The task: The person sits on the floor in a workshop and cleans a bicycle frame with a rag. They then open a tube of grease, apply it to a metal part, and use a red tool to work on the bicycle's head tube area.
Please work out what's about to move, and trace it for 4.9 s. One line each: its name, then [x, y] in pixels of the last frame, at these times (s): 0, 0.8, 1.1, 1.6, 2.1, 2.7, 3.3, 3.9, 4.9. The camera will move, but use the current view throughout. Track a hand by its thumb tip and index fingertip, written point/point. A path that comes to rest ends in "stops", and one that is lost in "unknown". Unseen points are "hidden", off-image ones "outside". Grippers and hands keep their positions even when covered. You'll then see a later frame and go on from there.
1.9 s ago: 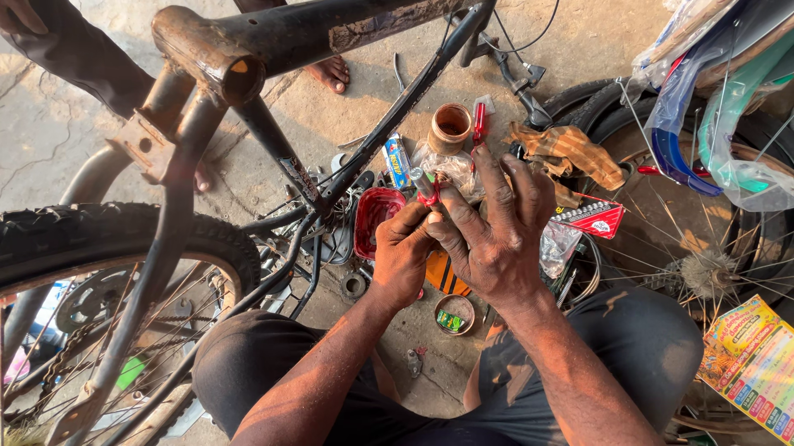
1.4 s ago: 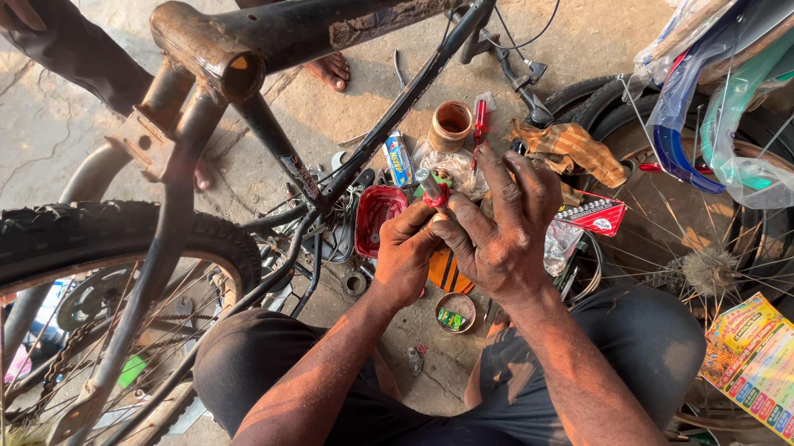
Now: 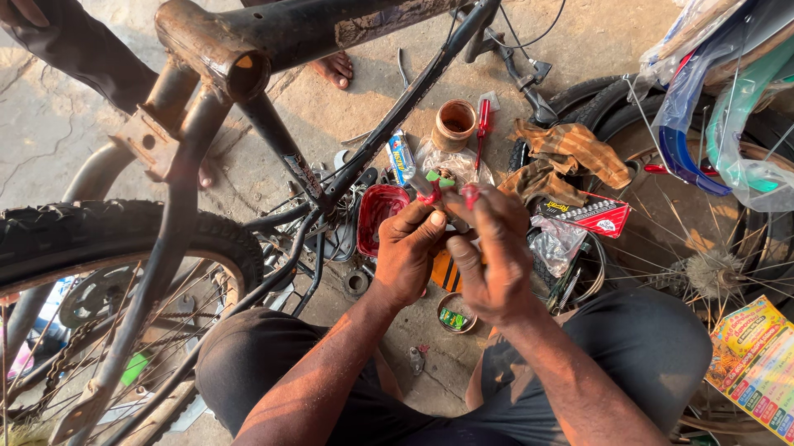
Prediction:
metal axle with red grease: [426, 192] hidden hidden hidden hidden [421, 165] [387, 149] [402, 162] [444, 197]
left hand: [439, 214]/[453, 200] [413, 196]/[419, 194] [421, 195]/[426, 192] [431, 194]/[438, 189] [432, 200]/[439, 197] [441, 203]/[442, 191] [392, 178]/[391, 164] [411, 190]/[408, 177] [402, 234]/[396, 230]
right hand: [459, 239]/[482, 188] [362, 191]/[328, 176] [337, 134]/[328, 139] [337, 113]/[281, 71] [305, 123]/[261, 71] [239, 192]/[254, 69] [428, 202]/[437, 192] [419, 214]/[418, 191] [434, 233]/[439, 226]

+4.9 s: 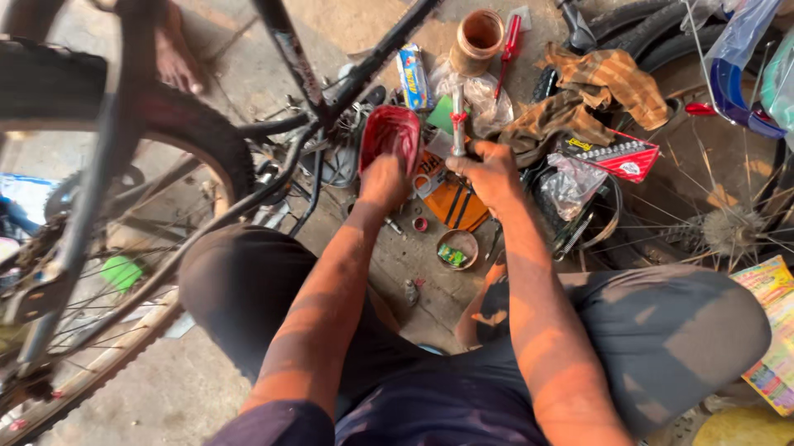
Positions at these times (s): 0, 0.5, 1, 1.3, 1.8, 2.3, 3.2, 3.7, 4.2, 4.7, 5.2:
metal axle with red grease: [459, 120] [465, 140] [451, 162] [436, 177] [440, 173] [400, 209] [399, 246] stops
red plastic tub: [390, 139] [389, 148] [408, 125] stops
metal bearing cup ring: [351, 208] [351, 208] [351, 208] [351, 208] [351, 208] [360, 219] [375, 238] [384, 227] stops
left hand: [408, 162]/[401, 158] [385, 209]/[381, 204] [403, 183]/[411, 173] [389, 213]/[391, 204] [390, 209]/[387, 199] [351, 197]/[351, 193] [374, 234]/[363, 232] [368, 215]/[362, 224] [369, 202]/[358, 206] [459, 165]/[446, 143] [447, 172]/[437, 145]
right hand: [444, 159]/[450, 153] [446, 175]/[453, 178] [438, 192]/[448, 190] [427, 208]/[436, 204] [428, 203]/[439, 202] [401, 234]/[407, 222] [424, 257]/[423, 254] [418, 250]/[419, 258] [416, 252]/[413, 246] [514, 143]/[555, 115] [564, 96]/[578, 99]

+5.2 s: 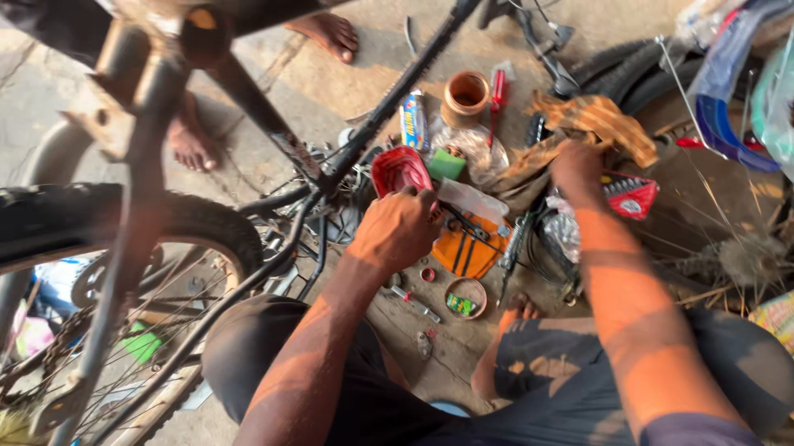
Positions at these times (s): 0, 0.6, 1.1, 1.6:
orange-brown checked rag: [573, 142] [426, 162] [365, 131] [417, 144]
left hand: [444, 230]/[433, 205] [468, 141]/[488, 137] [377, 113]/[402, 114] [422, 122]/[439, 118]
right hand: [555, 141]/[569, 143] [492, 100]/[429, 110] [448, 239]/[416, 183] [419, 209]/[433, 180]

